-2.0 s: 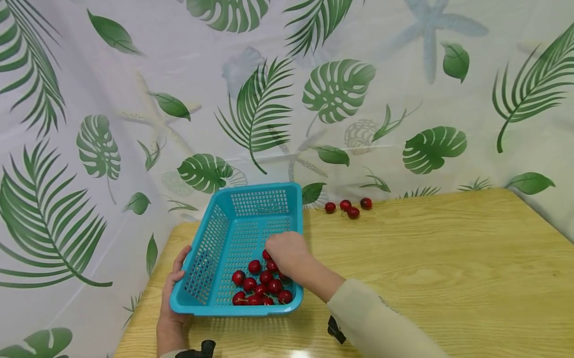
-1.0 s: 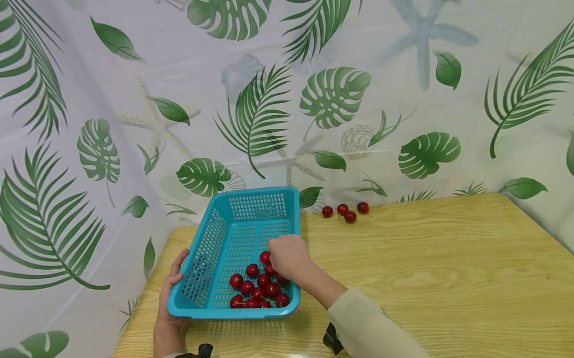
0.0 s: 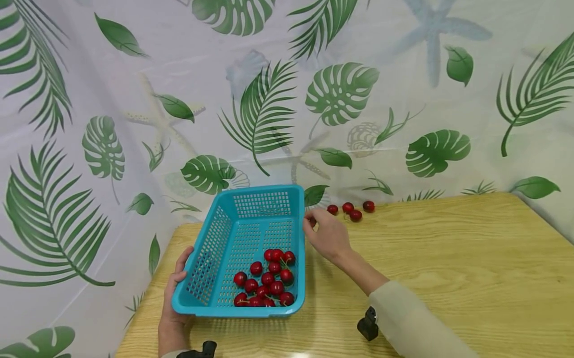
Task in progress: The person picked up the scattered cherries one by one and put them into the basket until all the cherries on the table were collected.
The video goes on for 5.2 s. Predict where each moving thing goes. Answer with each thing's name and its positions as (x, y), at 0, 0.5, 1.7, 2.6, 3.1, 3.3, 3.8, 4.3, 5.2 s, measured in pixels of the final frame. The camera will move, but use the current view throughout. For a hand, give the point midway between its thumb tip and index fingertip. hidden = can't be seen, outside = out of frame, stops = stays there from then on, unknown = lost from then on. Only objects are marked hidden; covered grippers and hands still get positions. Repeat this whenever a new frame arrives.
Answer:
red cherry: (356, 215) hidden hidden (365, 225) (352, 212) (341, 207) (310, 199) (274, 216) (267, 261)
right hand: (313, 218) (350, 215) (356, 220) (375, 223) (363, 212) (353, 208) (324, 201) (293, 213) (285, 247)

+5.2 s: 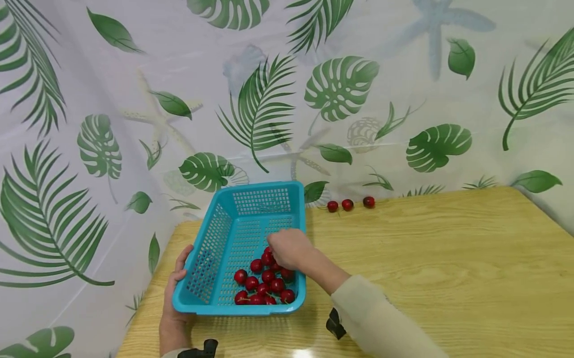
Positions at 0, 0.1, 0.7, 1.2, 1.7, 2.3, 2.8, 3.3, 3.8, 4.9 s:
right hand: (285, 245) (285, 246) (286, 254) (282, 249) (277, 231) (329, 208) (338, 213) (330, 207) (336, 211) (344, 214)

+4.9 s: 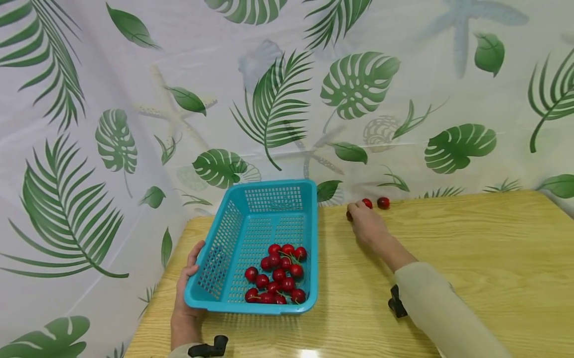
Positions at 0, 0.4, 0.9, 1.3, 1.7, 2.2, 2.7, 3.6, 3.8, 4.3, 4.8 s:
red cherry: (350, 215) (357, 218) (358, 222) (340, 213) (283, 241) (249, 280) (262, 285) hidden hidden hidden (263, 281)
right hand: (357, 214) (371, 221) (372, 223) (353, 218) (304, 240) (277, 273) (289, 281) (273, 283) (273, 284) (277, 283) (287, 246)

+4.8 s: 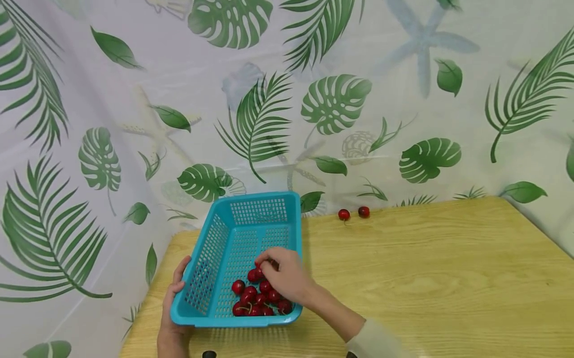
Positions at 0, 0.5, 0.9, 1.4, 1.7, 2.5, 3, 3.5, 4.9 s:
red cherry: (343, 215) (343, 215) (343, 215) (345, 220) (346, 220) (347, 225) (343, 221) (306, 205) (243, 274)
right hand: (272, 257) (337, 222) (348, 229) (352, 231) (352, 233) (354, 237) (354, 228) (320, 218) (269, 280)

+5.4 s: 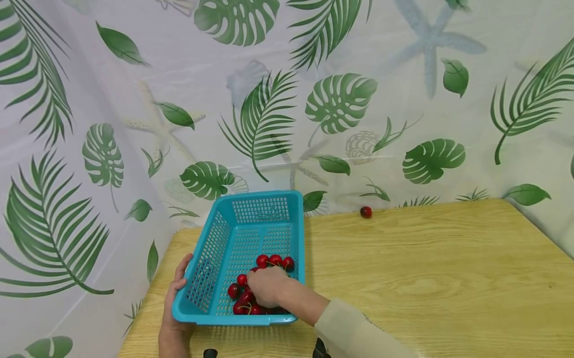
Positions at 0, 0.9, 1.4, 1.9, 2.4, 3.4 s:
right hand: (269, 280) (264, 273) (278, 228) (369, 209) (376, 211) (374, 222)

